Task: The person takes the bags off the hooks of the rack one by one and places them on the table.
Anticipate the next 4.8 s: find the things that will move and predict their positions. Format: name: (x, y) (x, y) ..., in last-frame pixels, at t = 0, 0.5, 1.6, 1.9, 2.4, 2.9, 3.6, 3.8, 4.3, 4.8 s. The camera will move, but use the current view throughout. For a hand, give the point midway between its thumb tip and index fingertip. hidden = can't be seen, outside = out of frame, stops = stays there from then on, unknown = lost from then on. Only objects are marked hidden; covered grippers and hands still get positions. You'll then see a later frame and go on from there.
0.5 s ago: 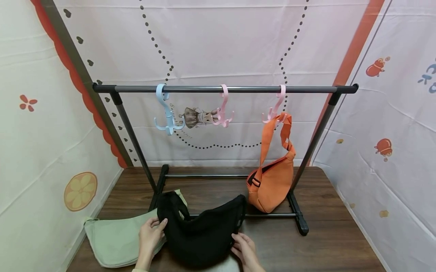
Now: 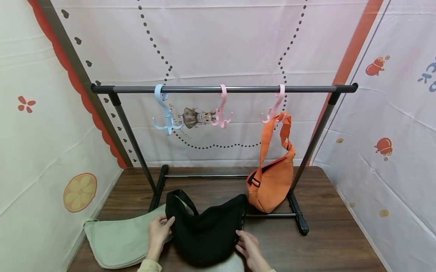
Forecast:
black shoulder bag: (205, 236) (208, 233) (211, 232) (217, 234) stops
left hand: (167, 218) (171, 218) (171, 216) (170, 202) (213, 180) (252, 147) (278, 102) (281, 98) (280, 90) (280, 90)
right hand: (235, 233) (236, 231) (244, 236) (251, 231) (257, 228) (258, 230) (259, 235) (258, 238) (259, 238) (265, 216)

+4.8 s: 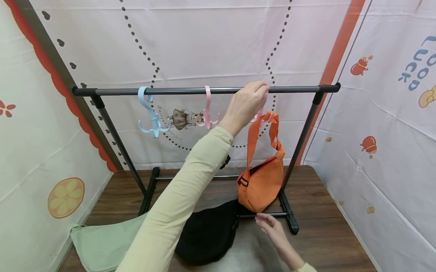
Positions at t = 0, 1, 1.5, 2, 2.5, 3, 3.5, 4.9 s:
orange shoulder bag: (262, 186) (262, 186) (261, 185) (258, 181) (259, 174) (260, 186) (267, 195) (271, 205)
left hand: (265, 91) (265, 90) (265, 90) (265, 90) (265, 91) (265, 91) (256, 102) (229, 200)
right hand: (255, 217) (279, 120) (279, 117) (278, 104) (277, 97) (280, 98) (288, 96) (299, 93)

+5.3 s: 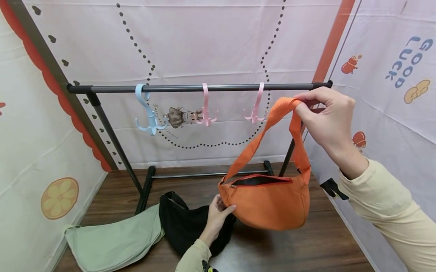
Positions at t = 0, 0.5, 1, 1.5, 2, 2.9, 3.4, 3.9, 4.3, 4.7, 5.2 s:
orange shoulder bag: (268, 202) (265, 203) (259, 197) (257, 209) (258, 216) (251, 200) (251, 199) (248, 199) (249, 203) (251, 209) (260, 218)
left hand: (230, 199) (223, 202) (214, 199) (211, 203) (209, 204) (205, 194) (205, 193) (204, 195) (207, 199) (211, 202) (219, 206)
right hand: (296, 96) (304, 98) (306, 108) (296, 136) (287, 152) (302, 205) (279, 204) (276, 199) (278, 202) (282, 204) (292, 206)

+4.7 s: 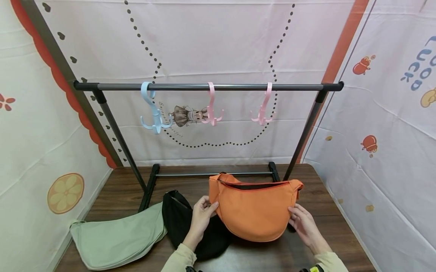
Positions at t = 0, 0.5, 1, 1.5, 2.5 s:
orange shoulder bag: (255, 212) (264, 221) (276, 228) (275, 230) (272, 229)
left hand: (215, 203) (223, 207) (234, 213) (232, 214) (229, 215)
right hand: (287, 207) (298, 210) (309, 215) (306, 220) (300, 221)

